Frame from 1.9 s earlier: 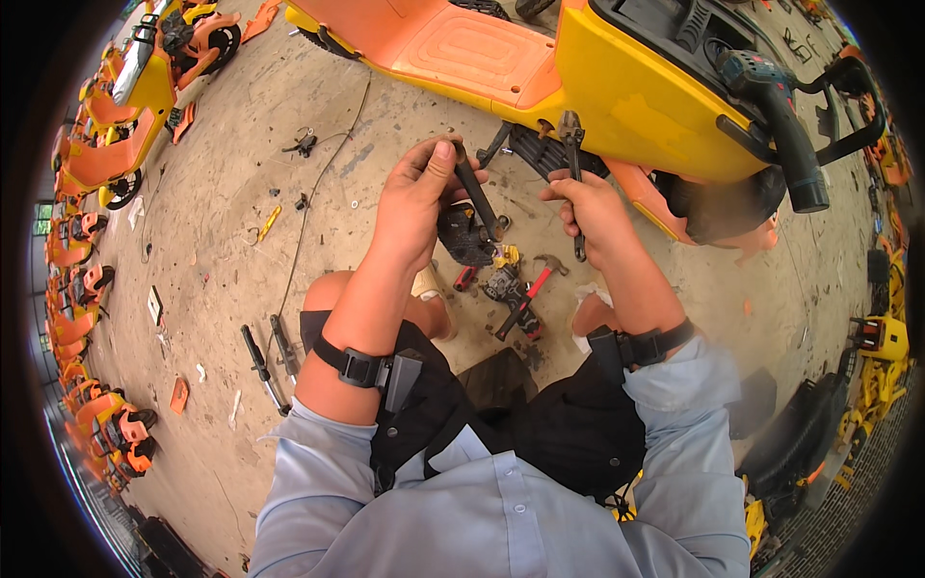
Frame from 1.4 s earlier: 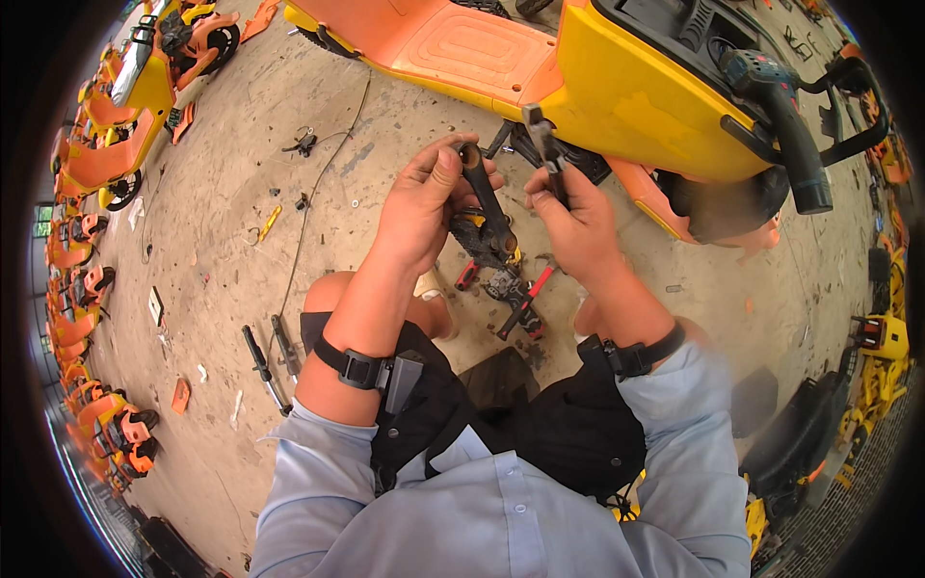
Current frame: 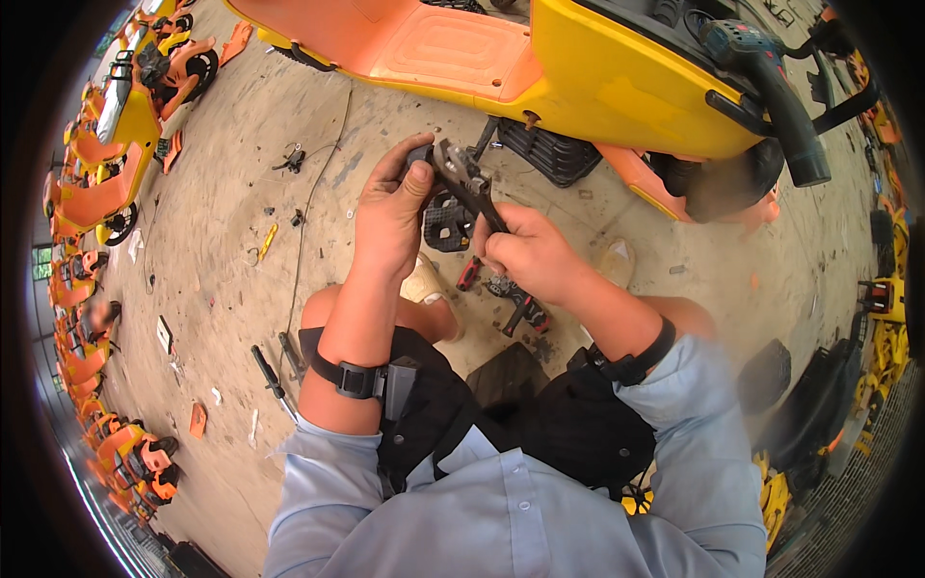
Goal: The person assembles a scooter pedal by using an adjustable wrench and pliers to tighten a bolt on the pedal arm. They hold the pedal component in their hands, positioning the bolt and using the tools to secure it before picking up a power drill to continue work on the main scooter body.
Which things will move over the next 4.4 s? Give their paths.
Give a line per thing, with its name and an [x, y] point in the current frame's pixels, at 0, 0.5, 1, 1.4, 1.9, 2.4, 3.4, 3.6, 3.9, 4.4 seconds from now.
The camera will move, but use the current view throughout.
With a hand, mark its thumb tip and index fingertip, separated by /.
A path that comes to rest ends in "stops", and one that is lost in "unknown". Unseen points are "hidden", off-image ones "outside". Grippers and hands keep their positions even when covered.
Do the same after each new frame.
black pedal with crank arm: [448, 210] [461, 205] [472, 208] [475, 202] [479, 190] [460, 200] [435, 224] [434, 224] [450, 215] [471, 191]
black adjustable wrench: [480, 198] [515, 169] [517, 204] [517, 199] [518, 169] [537, 180] [512, 195] [505, 196] [515, 191] [529, 169]
left hand: [425, 165]/[430, 139] [391, 153]/[434, 134] [378, 156]/[434, 132] [385, 151]/[443, 127] [468, 170]/[487, 173] [416, 164]/[438, 165] [401, 164]/[436, 155] [398, 164]/[433, 155] [422, 168]/[448, 158] [433, 162]/[455, 166]
right hand: [490, 239]/[484, 244] [484, 212]/[492, 198] [489, 247]/[504, 220] [494, 243]/[508, 216] [497, 211]/[499, 183] [529, 200]/[522, 197] [503, 221]/[496, 221] [488, 247]/[490, 218] [488, 246]/[491, 208] [512, 202]/[516, 176]

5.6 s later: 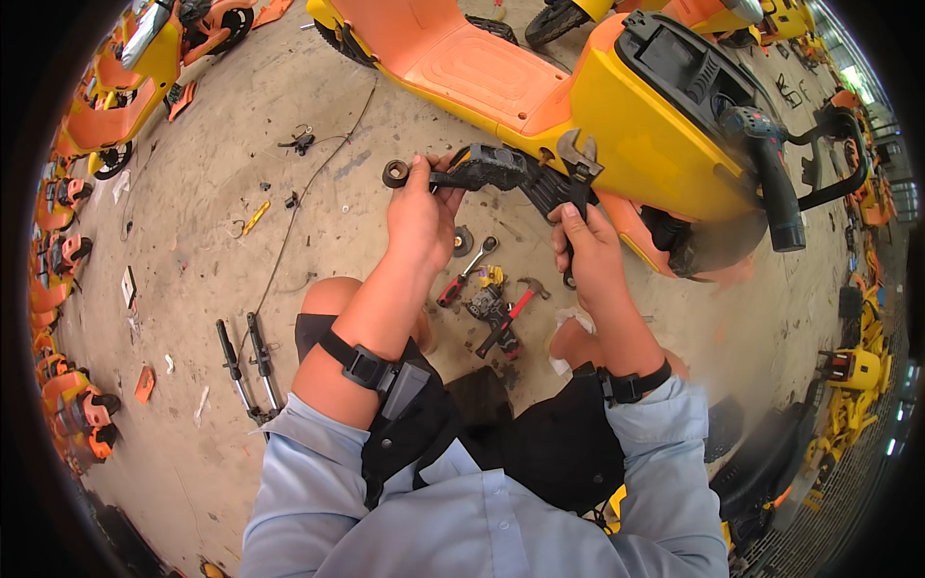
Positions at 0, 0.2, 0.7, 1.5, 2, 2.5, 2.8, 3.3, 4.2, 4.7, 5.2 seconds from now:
black pedal with crank arm: [470, 171] [479, 172] [484, 176] [471, 178] [486, 222] [511, 225] [523, 239] [524, 159] [433, 190] [499, 183] [489, 195]
black adjustable wrench: [577, 199] [606, 202] [551, 208] [539, 208] [539, 197] [547, 209] [559, 218] [542, 152] [453, 167] [527, 167] [527, 191]
ratchet wrench with red and black handle: [467, 272] [467, 272] [467, 272] [467, 272] [467, 272] [467, 272] [467, 272] [467, 272] [452, 284] [590, 245] [739, 400]
left hand: [419, 159]/[437, 161] [427, 158]/[444, 161] [433, 162]/[449, 163] [433, 162]/[448, 162] [470, 167]/[477, 169] [515, 173]/[510, 170] [550, 188]/[543, 184] [528, 127]/[514, 124] [434, 139]/[430, 144] [490, 133]/[486, 136] [491, 148]/[487, 148]
right hand: [568, 208]/[553, 223] [577, 210]/[559, 216] [538, 216]/[527, 227] [520, 226]/[520, 229] [530, 223]/[526, 220] [547, 237]/[555, 224] [558, 250]/[567, 230] [551, 229]/[544, 233] [445, 288]/[450, 295] [614, 283]/[605, 276] [715, 393]/[707, 392]

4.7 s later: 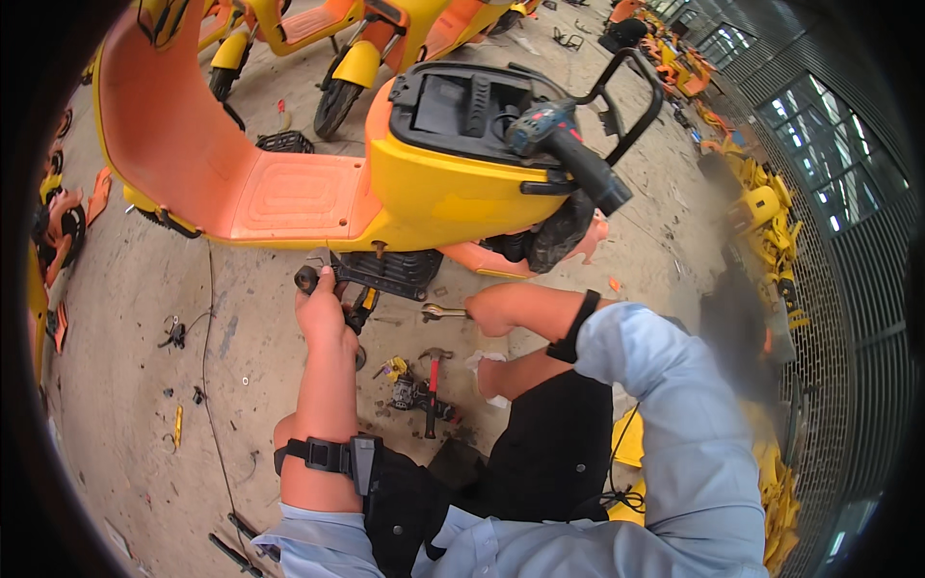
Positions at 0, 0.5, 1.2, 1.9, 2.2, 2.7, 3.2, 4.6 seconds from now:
black pedal with crank arm: [354, 306] [352, 317] [346, 317] [354, 325] [352, 326] [372, 323] [368, 319] [364, 342]
black adjustable wrench: [369, 279] [379, 295] [369, 296] [373, 306] [373, 307] [396, 304] [396, 304] [369, 301]
ratchet wrench with red and black handle: [454, 312] [661, 341] hidden hidden hidden hidden hidden hidden
left hand: [325, 269]/[323, 271] [332, 278]/[329, 277] [325, 281]/[320, 280] [333, 292]/[328, 292] [328, 293]/[325, 292] [353, 286]/[345, 284] [349, 282]/[341, 279] [343, 296]/[340, 296]
right hand: [493, 322]/[483, 320] [634, 341]/[627, 344] [557, 526]/[567, 528] [740, 241]/[743, 226] [645, 306]/[636, 293] [637, 360]/[630, 352] [511, 300]/[503, 285] [374, 317]/[379, 312]

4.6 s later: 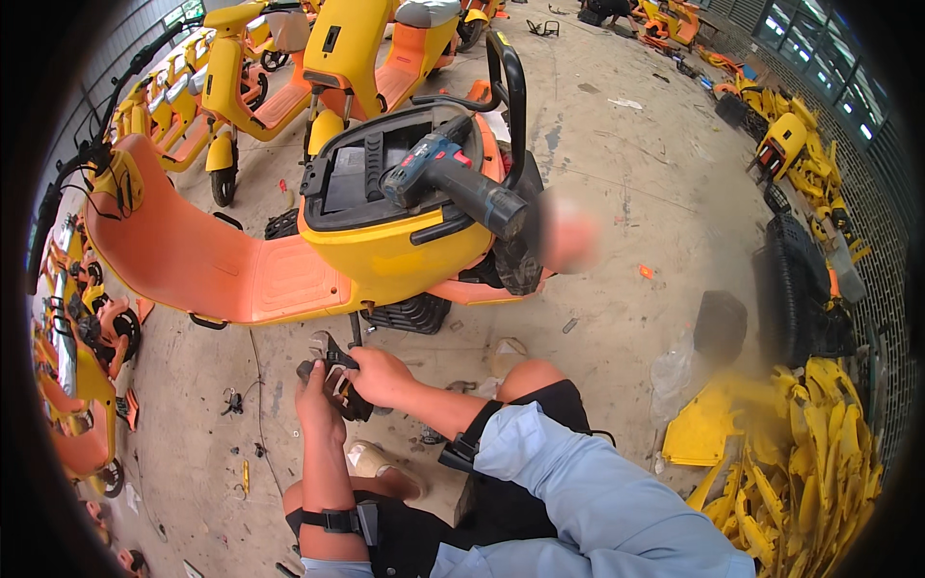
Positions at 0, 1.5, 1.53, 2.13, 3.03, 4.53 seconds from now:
black pedal with crank arm: [344, 396] [331, 392] [330, 391] [304, 404] [307, 399] [304, 349]
black adjustable wrench: [344, 360] [358, 357] [357, 357] [347, 367] [343, 376] [374, 340]
left hand: [316, 362]/[319, 360] [285, 376]/[293, 361] [285, 375]/[293, 360] [240, 399]/[256, 379] [255, 397]/[261, 394] [319, 370]/[332, 379]
right hand: [350, 373]/[357, 367] [356, 367]/[373, 374] [355, 368]/[371, 374] [339, 381]/[352, 380] [330, 394]/[333, 380] [368, 345]/[362, 352]

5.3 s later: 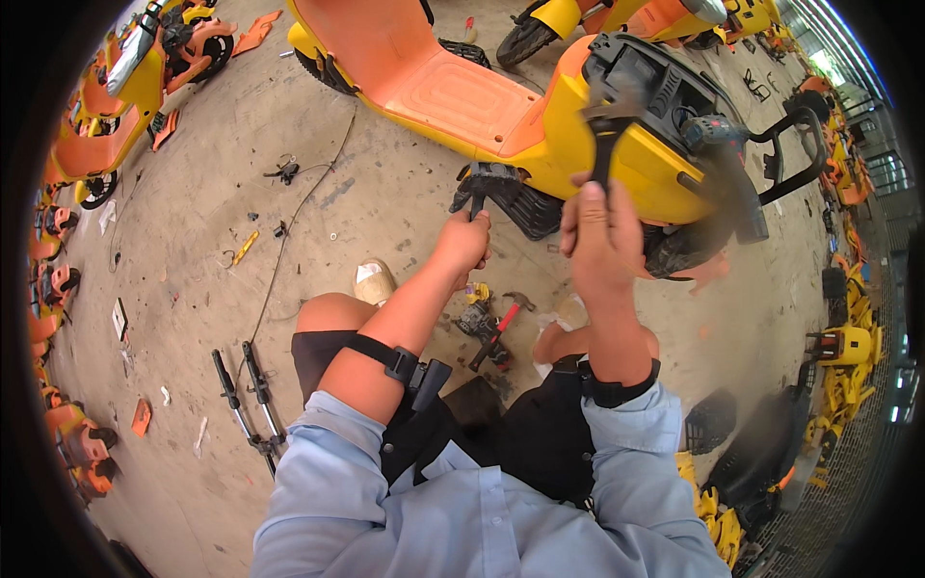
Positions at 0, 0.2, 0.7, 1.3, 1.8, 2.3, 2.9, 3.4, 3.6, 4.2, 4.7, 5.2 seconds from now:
black pedal with crank arm: [487, 178] [497, 174] [487, 174] [483, 177] [467, 168] [475, 158] [458, 154] [462, 154] [464, 155] [468, 157] [463, 154] [460, 164]
black adjustable wrench: [601, 162] [637, 228] [548, 181] [532, 189] [526, 191] [536, 178] [734, 174] [559, 173] [542, 176] [733, 237] [571, 172] [545, 184]
left hand: [488, 211]/[489, 227] [486, 207]/[484, 224] [488, 204]/[488, 221] [484, 206]/[480, 224] [464, 198]/[456, 211] [481, 192]/[475, 208] [464, 186]/[458, 203] [466, 184]/[460, 199] [469, 186]/[463, 202] stops
right hand: [590, 192]/[577, 196] [584, 223]/[576, 218] [544, 205]/[534, 215] [535, 209]/[527, 216] [523, 218]/[528, 224] [532, 204]/[530, 212] [662, 184]/[639, 180] [542, 194]/[536, 211] [531, 204]/[526, 217] [639, 207]/[621, 208] [556, 192]/[547, 206] [539, 210]/[521, 220]

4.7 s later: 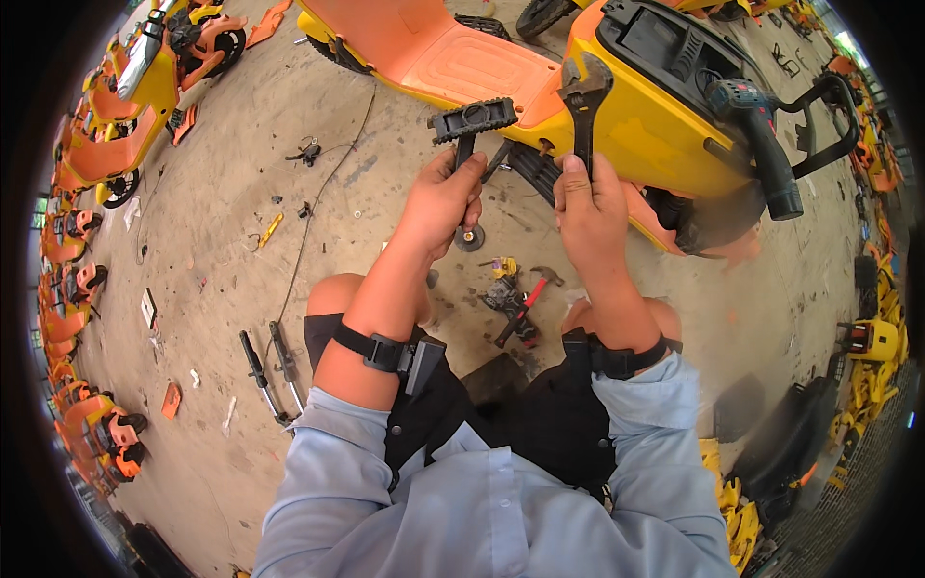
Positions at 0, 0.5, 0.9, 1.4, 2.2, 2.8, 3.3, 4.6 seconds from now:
black pedal with crank arm: [471, 124] [468, 135] [466, 134] [473, 141] [463, 128] [483, 154] [491, 150] [451, 136]
black adjustable wrench: [584, 137] [555, 150] [542, 152] [520, 160] [574, 167] [581, 190] [561, 153] [548, 155]
left hand: [481, 156]/[477, 170] [480, 161]/[475, 174] [475, 159]/[468, 174] [489, 170]/[482, 188] [468, 149]/[467, 182] [465, 157]/[443, 178] [472, 172]/[463, 197] [427, 153]/[414, 158]
right hand: [569, 159]/[561, 174] [549, 178]/[532, 189] [534, 184]/[529, 191] [518, 184]/[529, 189] [579, 177]/[597, 162] [599, 208]/[607, 186] [564, 182]/[582, 171] [539, 194]/[539, 186]

